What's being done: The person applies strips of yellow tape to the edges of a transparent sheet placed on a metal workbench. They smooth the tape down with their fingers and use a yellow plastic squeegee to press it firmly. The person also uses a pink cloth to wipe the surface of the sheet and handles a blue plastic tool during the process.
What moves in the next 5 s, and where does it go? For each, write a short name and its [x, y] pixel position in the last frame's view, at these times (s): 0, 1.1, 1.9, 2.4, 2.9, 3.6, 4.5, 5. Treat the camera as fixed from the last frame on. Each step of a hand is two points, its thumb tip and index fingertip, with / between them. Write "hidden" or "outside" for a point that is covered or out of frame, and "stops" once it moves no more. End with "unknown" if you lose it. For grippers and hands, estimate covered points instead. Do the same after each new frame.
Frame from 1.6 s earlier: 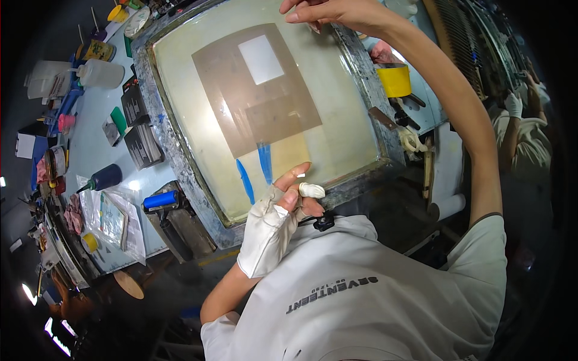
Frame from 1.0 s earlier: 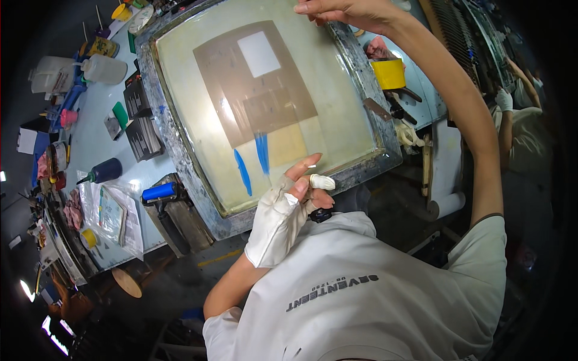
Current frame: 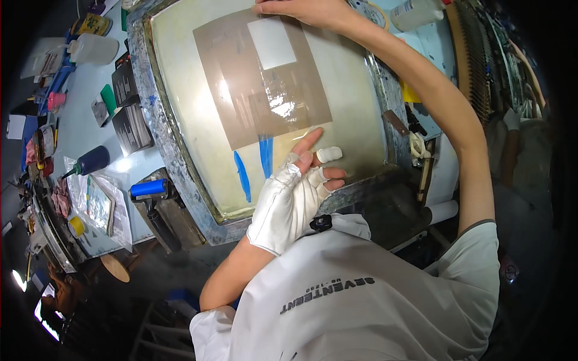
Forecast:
left hand: [301, 152]/[318, 130] [301, 145]/[316, 125] [300, 145]/[316, 123] [301, 145]/[314, 123] [299, 144]/[315, 122] [314, 154]/[323, 128] [330, 146]/[337, 120] [330, 147]/[336, 122]
right hand: [263, 6]/[267, 1] [259, 9]/[263, 0] [256, 8]/[262, 0] [258, 8]/outside [257, 9]/outside outside [273, 6]/outside [270, 9]/outside

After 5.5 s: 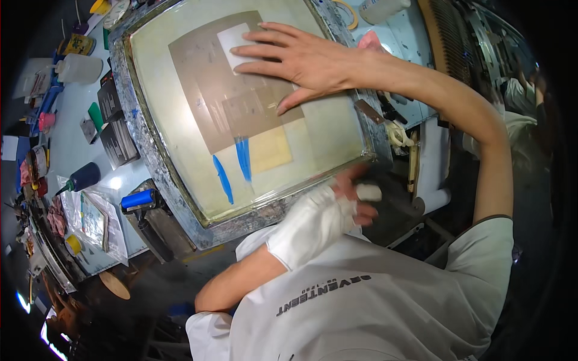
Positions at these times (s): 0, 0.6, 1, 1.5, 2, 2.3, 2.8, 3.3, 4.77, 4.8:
yellow tape roll: [384, 78] [388, 78] [412, 86] [411, 72] [384, 60] [384, 60] [384, 60] [384, 60] hidden hidden
flat brown metal blade: [368, 111] [368, 111] [368, 111] [368, 111] [368, 111] [379, 99] [363, 58] hidden hidden hidden
clear tape strip: hidden hidden hidden [252, 109] [277, 105] [277, 106] [274, 103] [276, 108] [265, 89] [265, 89]
left hand: [329, 175]/[357, 159] [339, 109]/[356, 76] [339, 116]/[329, 78] [206, 121]/[200, 140] [199, 137]/[189, 145] [198, 136]/[188, 145] [200, 137]/[188, 146] [200, 138]/[188, 146] [281, 158]/[300, 134] [281, 158]/[300, 134]
right hand: [282, 111]/[241, 70] [379, 77]/[368, 57] [393, 82]/[375, 61] [387, 55]/[384, 45] [369, 82]/[384, 74] [373, 98]/[391, 103] [352, 59]/[365, 67] [358, 79]/[375, 81] [227, 21]/[235, 12] [226, 21]/[235, 11]

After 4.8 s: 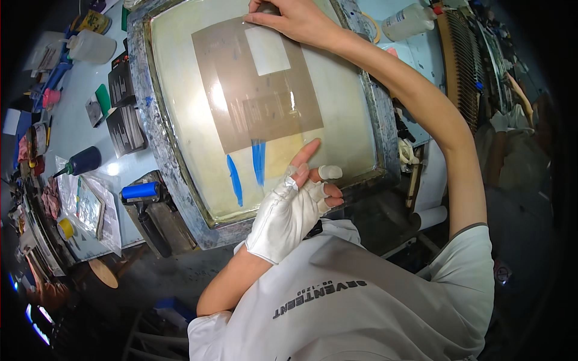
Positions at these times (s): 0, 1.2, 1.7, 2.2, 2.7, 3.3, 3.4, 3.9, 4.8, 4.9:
left hand: [300, 167]/[316, 144] [301, 163]/[320, 140] [296, 162]/[319, 142] [298, 163]/[319, 141] [295, 162]/[318, 141] stops
right hand: [254, 19]/[263, 10] [254, 19]/[264, 8] [253, 19]/[264, 9] [254, 19]/[264, 10] [253, 17]/[263, 8] [251, 14]/[260, 5] [251, 14]/[260, 6] [253, 15]/[263, 8] [251, 18]/outside [254, 38]/outside

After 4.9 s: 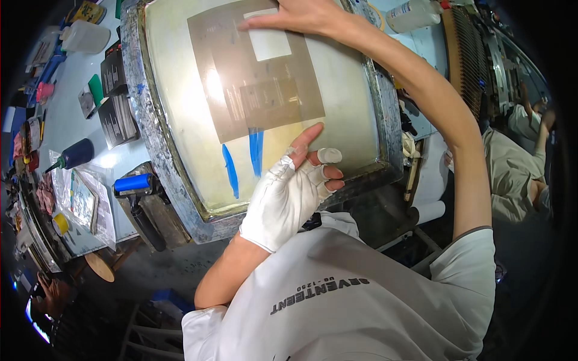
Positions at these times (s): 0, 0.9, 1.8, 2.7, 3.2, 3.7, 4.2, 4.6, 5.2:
yellow tape roll: hidden [409, 77] [405, 77] [412, 148] [411, 90] stops
flat brown metal blade: hidden [374, 37] [374, 37] [374, 37] [374, 37] [386, 84] [390, 104] [393, 120] [393, 120]
clear tape strip: hidden hidden hidden hidden [325, 88] [322, 91] [324, 94] [296, 61] [226, 22]
left hand: [294, 148]/[319, 128] [304, 46]/[299, 10] [318, 54]/[358, 45] [366, 142]/[349, 150] [280, 98]/[266, 118] [279, 97]/[266, 119] [279, 97]/[266, 119] [255, 76]/[242, 83] [187, 38]/[173, 42]
right hand: [253, 23]/outside [319, 124]/[308, 63] [387, 73]/[387, 60] [397, 129]/[386, 116] [388, 58]/[392, 57] [387, 79]/[400, 89] [388, 109]/[404, 112] [337, 53]/[342, 47] [261, 10]/[284, 19]

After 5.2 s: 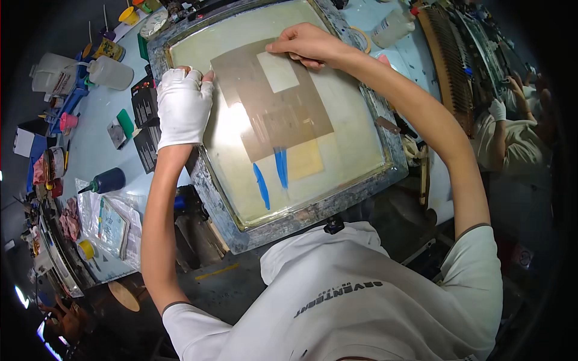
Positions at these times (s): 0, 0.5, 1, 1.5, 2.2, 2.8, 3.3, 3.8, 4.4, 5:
yellow tape roll: [398, 94] [398, 94] [398, 94] [398, 94] [398, 94] [400, 97] [420, 65] [413, 66] stops
screen printing frame: [278, 116] [278, 116] [278, 116] [278, 116] [278, 116] [278, 116] [278, 116] [274, 107] [285, 115] outside
flat brown metal blade: [387, 125] [387, 125] [387, 125] [387, 125] [387, 125] [387, 125] [387, 125] [387, 125] [396, 118] [362, 68]
left hand: [210, 77]/[197, 80] [209, 75]/[196, 80] [207, 71]/[194, 77] [193, 69]/[187, 68] [194, 68]/[194, 57] [218, 83]/[218, 65] [283, 237]/[299, 205] [264, 239]/[279, 209] [261, 256]/[272, 221] unknown
right hand: [267, 49]/[287, 54] [275, 60]/[280, 39] [224, 125]/[222, 72] [248, 101]/[255, 56] [216, 121]/[215, 80] [376, 84]/[377, 73] [407, 58]/[406, 49] [367, 46]/[368, 43] [400, 119]/[406, 120] [350, 22]/[351, 21]

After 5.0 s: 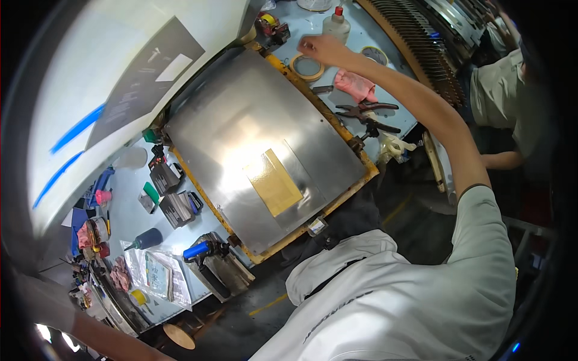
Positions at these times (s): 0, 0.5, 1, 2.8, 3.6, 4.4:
screen printing frame: [126, 95] [126, 76] [125, 76] [126, 96] hidden [129, 130]
black printed card: [176, 209] [176, 209] [176, 209] [176, 209] [169, 217] [215, 203]
right hand: [293, 52]/[296, 49] [275, 22]/[280, 26] [287, 30]/[284, 31] [120, 86]/[146, 81] [279, 197]/[251, 158] [273, 198]/[246, 160]

